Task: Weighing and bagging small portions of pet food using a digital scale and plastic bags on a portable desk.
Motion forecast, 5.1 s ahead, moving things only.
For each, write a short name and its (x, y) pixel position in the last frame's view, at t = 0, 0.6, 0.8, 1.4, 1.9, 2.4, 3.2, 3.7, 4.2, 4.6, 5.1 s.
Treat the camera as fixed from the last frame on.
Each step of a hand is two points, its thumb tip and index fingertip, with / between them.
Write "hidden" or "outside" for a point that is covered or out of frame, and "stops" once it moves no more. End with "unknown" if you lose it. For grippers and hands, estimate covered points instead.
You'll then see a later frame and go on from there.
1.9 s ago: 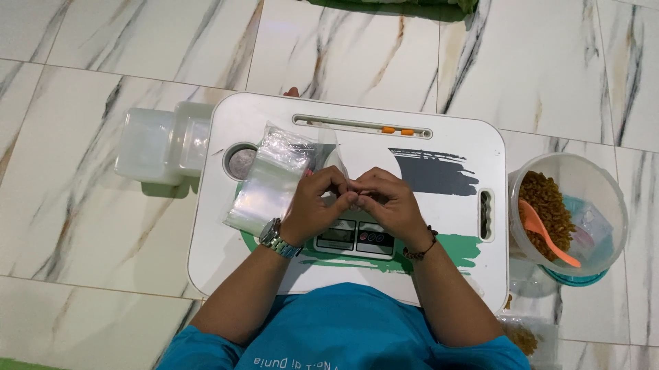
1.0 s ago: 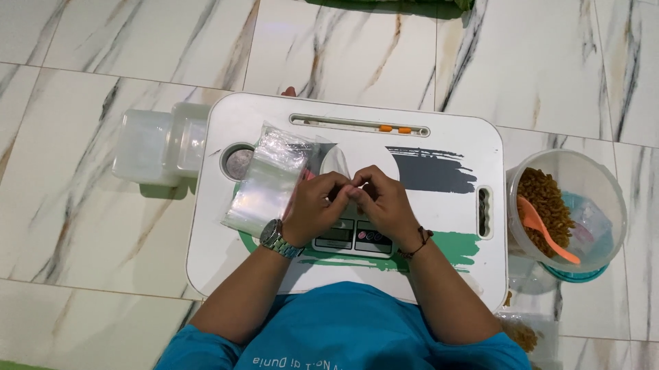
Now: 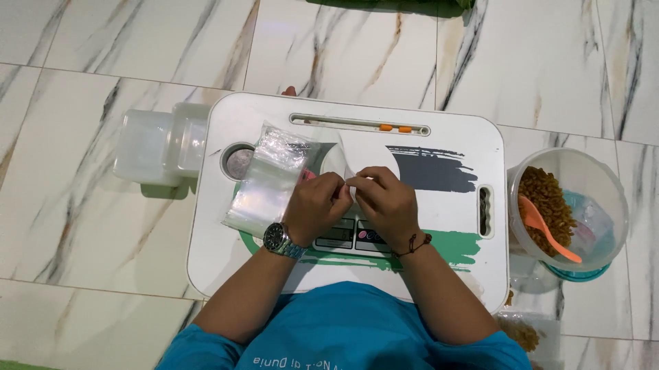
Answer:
clear plastic bag: (336, 166) (353, 191) (357, 193) (368, 181) (370, 179) (375, 189) (341, 175) (343, 171) (339, 168) (329, 167) (324, 165)
orange plastic scoop: (541, 225) (541, 225) (541, 225) (541, 225) (541, 225) (541, 225) (543, 206) (536, 204) (535, 194) (560, 196) (569, 203)
left hand: (348, 182)/(344, 192) (362, 208)/(361, 157) (363, 209)/(368, 162) (356, 190)/(363, 153) (355, 195)/(361, 155) (373, 211)/(376, 157) (356, 216)/(336, 133) (352, 188)/(338, 128) (334, 178)/(313, 129) (319, 173)/(301, 128) (315, 175)/(293, 127)
right hand: (359, 181)/(353, 183) (366, 187)/(356, 184) (363, 195)/(357, 193) (381, 192)/(384, 164) (385, 197)/(388, 167) (375, 203)/(379, 178) (552, 191)/(560, 196) (544, 218)/(545, 231) (544, 206)/(534, 211) (573, 212)/(560, 209) (581, 224)/(566, 223)

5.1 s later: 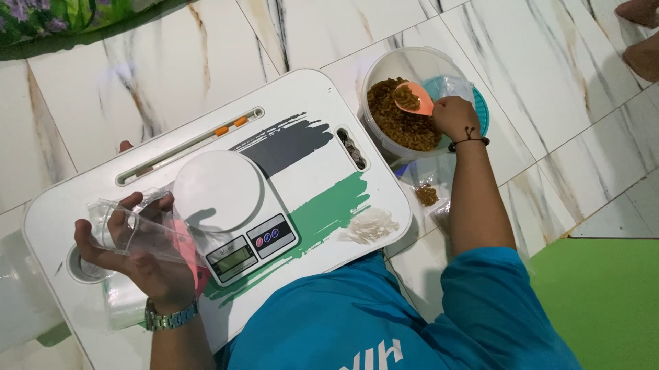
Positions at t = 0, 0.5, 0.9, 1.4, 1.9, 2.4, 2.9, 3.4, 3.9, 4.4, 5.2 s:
clear plastic bag: (150, 233) (153, 243) (183, 254) (175, 265) (175, 262) (182, 255) (167, 262) (176, 250) (181, 218) (192, 188) (191, 187)
orange plastic scoop: (422, 103) (408, 100) (246, 130) outside outside (60, 231) (375, 94) (365, 157) stops
left hand: (143, 252)/(80, 225) (151, 256)/(95, 215) (135, 255)/(144, 184) (119, 257)/(153, 192) (117, 247)/(158, 200) (120, 248)/(142, 191) (102, 256)/(126, 196) (105, 246)/(122, 192) (122, 231)/(128, 185) (207, 214)/(202, 204) (179, 211)/(189, 218)
right hand: (443, 113)/(434, 118) (433, 101)/(426, 102) (337, 98)/(322, 97) (190, 160)/(176, 155) (169, 175)/(144, 167) (229, 145)/(211, 152) (417, 95)/(409, 93) (373, 98)/(371, 85) (199, 229)/(194, 206) (200, 205)/(203, 197) (204, 214)/(199, 199)

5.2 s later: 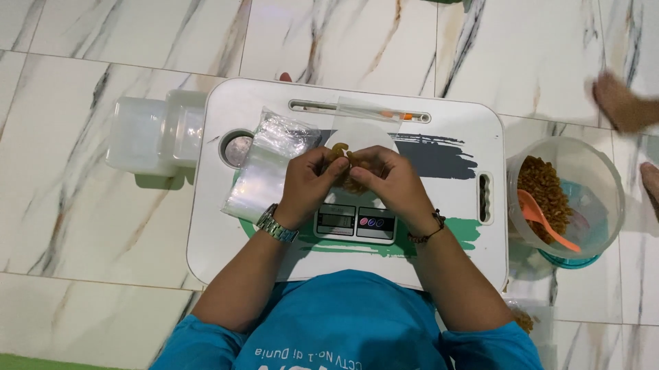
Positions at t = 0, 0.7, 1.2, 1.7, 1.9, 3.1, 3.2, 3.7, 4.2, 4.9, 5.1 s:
clear plastic bag: (360, 144) (370, 136) (377, 143) (374, 149) (374, 149) (369, 150) (362, 157) (363, 167) (362, 158) (378, 179) (419, 184)
left hand: (346, 156)/(342, 166) (353, 166)/(342, 175) (327, 143)/(330, 134) (289, 129)/(308, 130) (287, 128)/(305, 131) (340, 157)/(340, 133) (351, 168)/(353, 149) (353, 161)/(357, 161) (340, 151)/(349, 149) (364, 176)/(368, 168) (343, 174)/(355, 156)
right hand: (354, 171)/(353, 156) (373, 157)/(368, 144) (409, 141)/(411, 131) (425, 135)/(421, 129) (428, 136)/(422, 131) (418, 155)/(421, 146) (409, 162)/(410, 152) (398, 166)/(395, 152) (406, 171)/(400, 153) (395, 185)/(393, 161) (445, 184)/(447, 161)

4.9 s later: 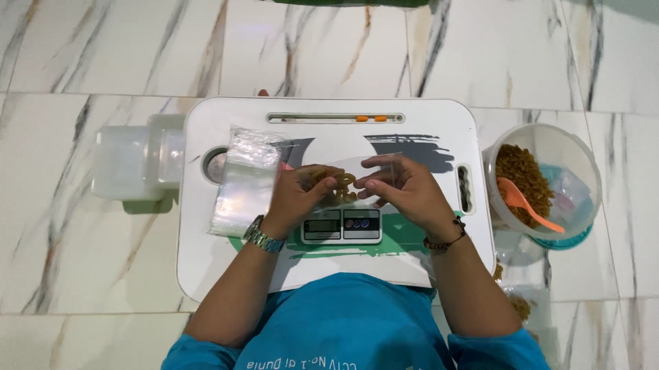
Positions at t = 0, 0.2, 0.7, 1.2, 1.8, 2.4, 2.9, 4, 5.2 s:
clear plastic bag: (352, 181) (392, 182) outside (515, 262) (513, 254) stops
stack of clear plastic bags: (247, 183) (247, 183) (247, 183) (247, 183) (271, 145) (262, 167) (283, 160) (287, 159) (245, 169)
left hand: (338, 180)/(343, 172) (318, 180)/(330, 161) (281, 149)/(294, 135) (288, 159)/(298, 141) (278, 140)/(282, 135) (290, 161)/(258, 110) (326, 176)/(317, 148) (326, 177)/(318, 144) (331, 173)/(321, 175)
right hand: (369, 185)/(366, 162) (417, 180)/(417, 157) outside (526, 269)/(522, 258) (563, 254)/(585, 247) (418, 127)/(423, 113) (333, 154)/(322, 143) (333, 148)/(333, 150) (326, 175)/(325, 168)

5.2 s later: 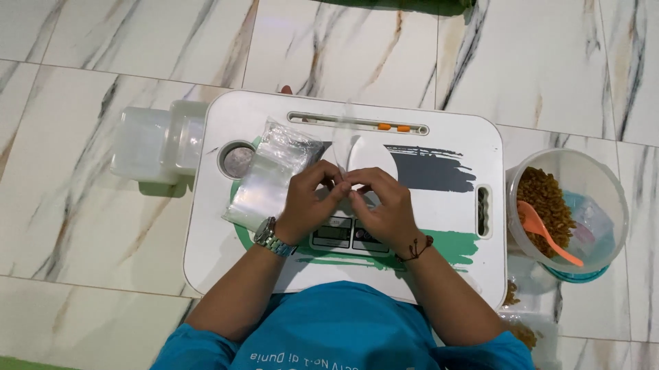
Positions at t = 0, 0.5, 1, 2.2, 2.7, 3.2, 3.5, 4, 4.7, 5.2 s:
clear plastic bag: (346, 146) (351, 149) (352, 150) (361, 174) (361, 168) (346, 187) (348, 187) (360, 182) (369, 180) (361, 195)
left hand: (352, 186)/(341, 187) (346, 186)/(341, 191) (344, 184)/(340, 193) (339, 186)/(337, 198) (362, 222)/(345, 172) (364, 210)/(345, 157) (362, 205)/(350, 159) (353, 183)/(347, 148) (358, 189)/(346, 146) (366, 207)/(361, 168)
right hand: (347, 188)/(346, 180) (345, 195)/(344, 180) (346, 192)/(345, 182) (349, 186)/(352, 201) (360, 186)/(356, 198) (359, 188)/(359, 186) (356, 193)/(347, 189) (362, 198)/(366, 169) (389, 200)/(394, 167) (361, 208)/(367, 180)

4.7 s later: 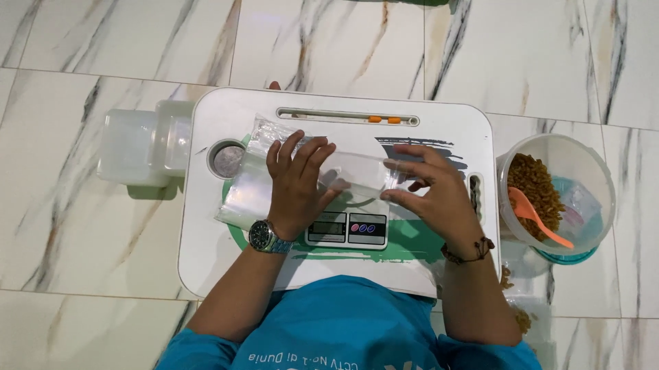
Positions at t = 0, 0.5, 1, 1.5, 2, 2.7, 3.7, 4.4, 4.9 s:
clear plastic bag: (360, 175) (353, 190) (299, 167) (298, 167) (305, 168) (289, 170) (326, 205) (314, 200) (308, 200)
orange plastic scoop: (531, 214) (531, 214) (538, 200) (544, 189) (530, 186) (532, 183) (404, 134) (354, 132) (556, 149)
left hand: (350, 184)/(336, 142) (359, 203)/(352, 163) (281, 184)/(289, 122) (272, 162)/(274, 115) (280, 165)/(273, 118) (262, 158)/(256, 118) (310, 182)/(338, 139) (286, 167)/(326, 131) (275, 164)/(313, 123)
right hand: (381, 194)/(385, 160) (354, 203)/(358, 175) (542, 165)/(551, 155) (552, 208)/(546, 211) (542, 203)/(532, 209) (548, 202)/(540, 214) (451, 141)/(437, 138) (395, 135)/(380, 118) (561, 172)/(559, 171)

